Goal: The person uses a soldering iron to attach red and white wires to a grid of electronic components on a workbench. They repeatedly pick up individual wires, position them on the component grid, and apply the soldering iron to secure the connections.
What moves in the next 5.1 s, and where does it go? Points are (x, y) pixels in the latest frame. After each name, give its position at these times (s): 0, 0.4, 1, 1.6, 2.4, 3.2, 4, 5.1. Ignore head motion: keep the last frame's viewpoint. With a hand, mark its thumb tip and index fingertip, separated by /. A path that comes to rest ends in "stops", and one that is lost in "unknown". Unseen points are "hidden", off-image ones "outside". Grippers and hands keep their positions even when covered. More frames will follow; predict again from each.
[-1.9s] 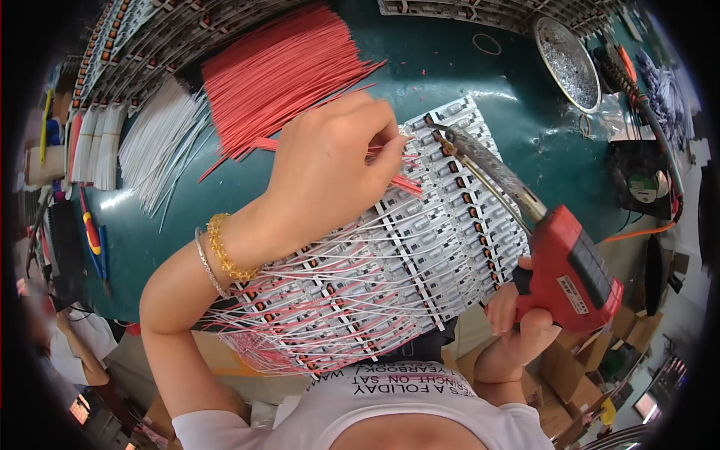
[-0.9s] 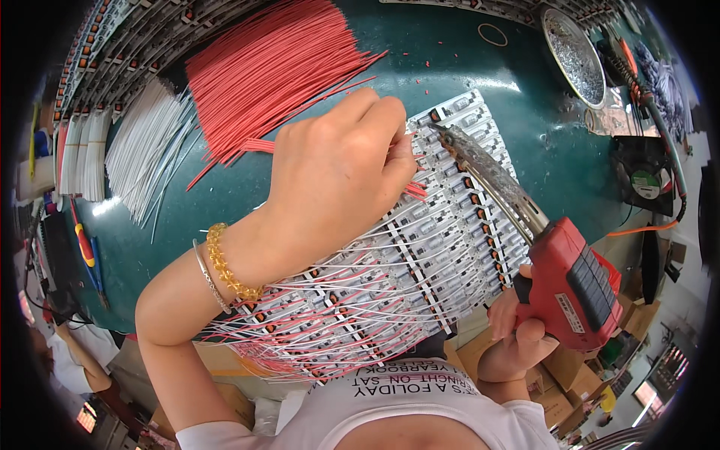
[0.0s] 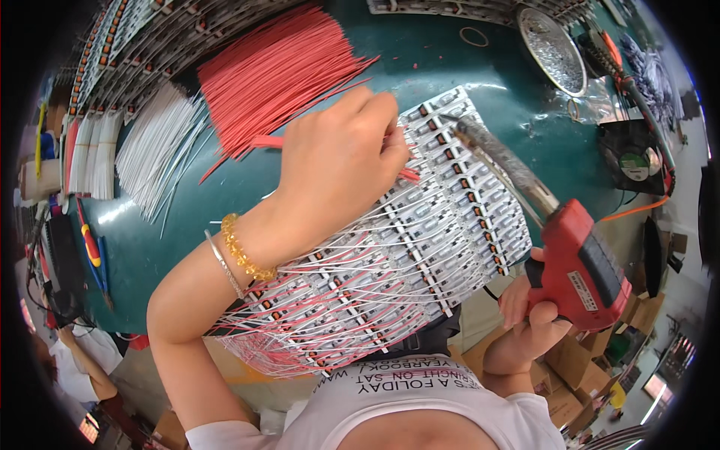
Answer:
red soldering gun: (577, 261) (638, 180) (573, 266) (579, 280) (572, 278) (563, 283) (576, 291) (562, 300)
small bunch of red wires: (335, 156) (342, 161) (343, 171) (343, 169) (346, 178) (344, 178) (357, 192) (351, 190)
left hand: (387, 132)/(375, 134) (393, 143)/(390, 137) (394, 148)/(389, 145) (393, 147)/(387, 143) (399, 159)/(392, 154) (400, 160)/(394, 160) (409, 169)/(401, 167) (414, 177)/(406, 174)
right hand: (548, 313)/(554, 249) (616, 190)/(619, 172) (545, 316)/(533, 250) (532, 326)/(535, 265) (547, 326)/(531, 260) (543, 308)/(526, 275) (551, 337)/(537, 269) (536, 343)/(527, 277)

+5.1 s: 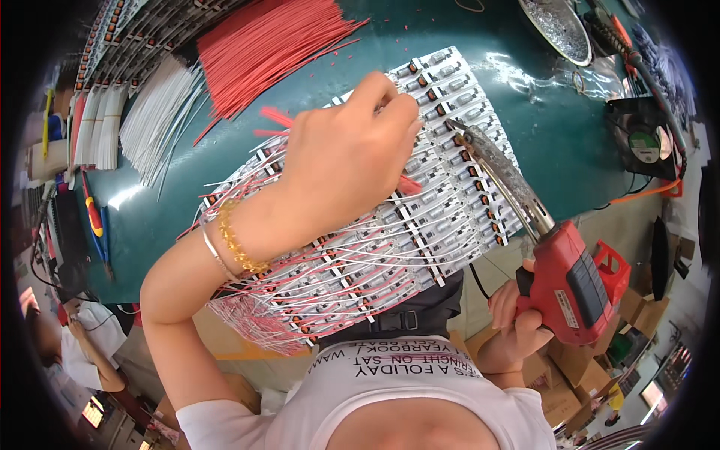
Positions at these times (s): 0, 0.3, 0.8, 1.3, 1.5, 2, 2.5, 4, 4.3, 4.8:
red soldering gun: (566, 279) (573, 282) (561, 284) (565, 293) (563, 288) (583, 236) (587, 183) (586, 273) (575, 303) (558, 300)
small bunch of red wires: (342, 147) (354, 154) (352, 152) (346, 153) (358, 145) (377, 120) (336, 68) (330, 156) (358, 164) (357, 172)
left hand: (407, 135)/(399, 132) (406, 150)/(392, 147) (409, 141)/(400, 140) (412, 143)/(400, 142) (422, 140)/(410, 139) (438, 140)/(422, 130) (399, 88)/(376, 59) (393, 163)/(383, 160) (413, 158)/(404, 160) (405, 165)/(402, 168)
right hand: (536, 324)/(529, 252) (545, 324)/(535, 255) (536, 319)/(527, 275) (529, 338)/(532, 270) (531, 329)/(531, 264) (545, 245)/(531, 208) (524, 214)/(507, 171) (560, 301)/(551, 247) (541, 335)/(541, 266) (508, 329)/(518, 283)

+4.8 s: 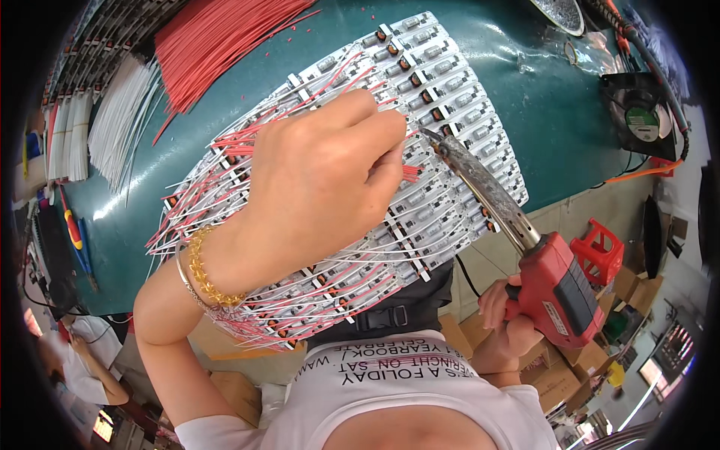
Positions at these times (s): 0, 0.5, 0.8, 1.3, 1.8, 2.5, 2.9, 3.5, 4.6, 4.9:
red soldering gun: (556, 288) (559, 308) (545, 287) (547, 287) (567, 308) (561, 298) (567, 303) (559, 305) (569, 314) (555, 314)
small bunch of red wires: (322, 159) (321, 155) (321, 154) (320, 152) (338, 173) (333, 174) (352, 177) (347, 172) (357, 190) (357, 191)
left hand: (377, 146)/(373, 150) (387, 145)/(379, 152) (387, 141)/(379, 145) (389, 141)/(381, 142) (390, 159)/(386, 158) (394, 163)/(391, 158) (408, 169)/(407, 164) (407, 175)/(403, 173) (413, 189)/(409, 188) (412, 188)/(409, 188)
right hand: (503, 321)/(512, 270) (515, 348)/(519, 274) (500, 316)/(511, 260) (513, 312)/(511, 262) (530, 349)/(525, 269) (526, 339)/(521, 271) (533, 346)/(527, 271) (530, 350)/(520, 287) (536, 356)/(532, 280) (525, 356)/(521, 290)

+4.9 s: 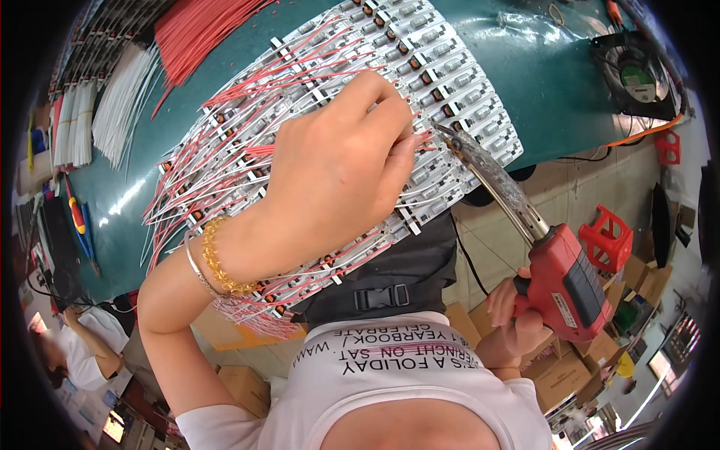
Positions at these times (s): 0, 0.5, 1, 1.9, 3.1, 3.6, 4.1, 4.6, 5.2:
red soldering gun: (565, 280) (573, 283) (570, 286) (563, 286) (578, 296) (571, 301) (558, 303) (571, 306) (556, 307)
small bunch of red wires: (340, 144) (340, 145) (340, 145) (353, 154) (357, 165) (357, 177) (359, 176) hidden hidden
left hand: (397, 140)/(392, 138) (398, 139)/(394, 136) (398, 138)/(394, 135) (407, 153)/(404, 151) (411, 159)/(410, 154) (416, 165)/(408, 167) (414, 164)/(408, 169) (412, 160)/(411, 162) (423, 181)/(424, 188)
right hand: (533, 327)/(526, 257) (539, 320)/(535, 259) (535, 324)/(529, 261) (538, 332)/(524, 270) (553, 340)/(547, 261) (544, 341)/(537, 271) (519, 340)/(525, 284) (542, 347)/(536, 273) (530, 347)/(523, 292)

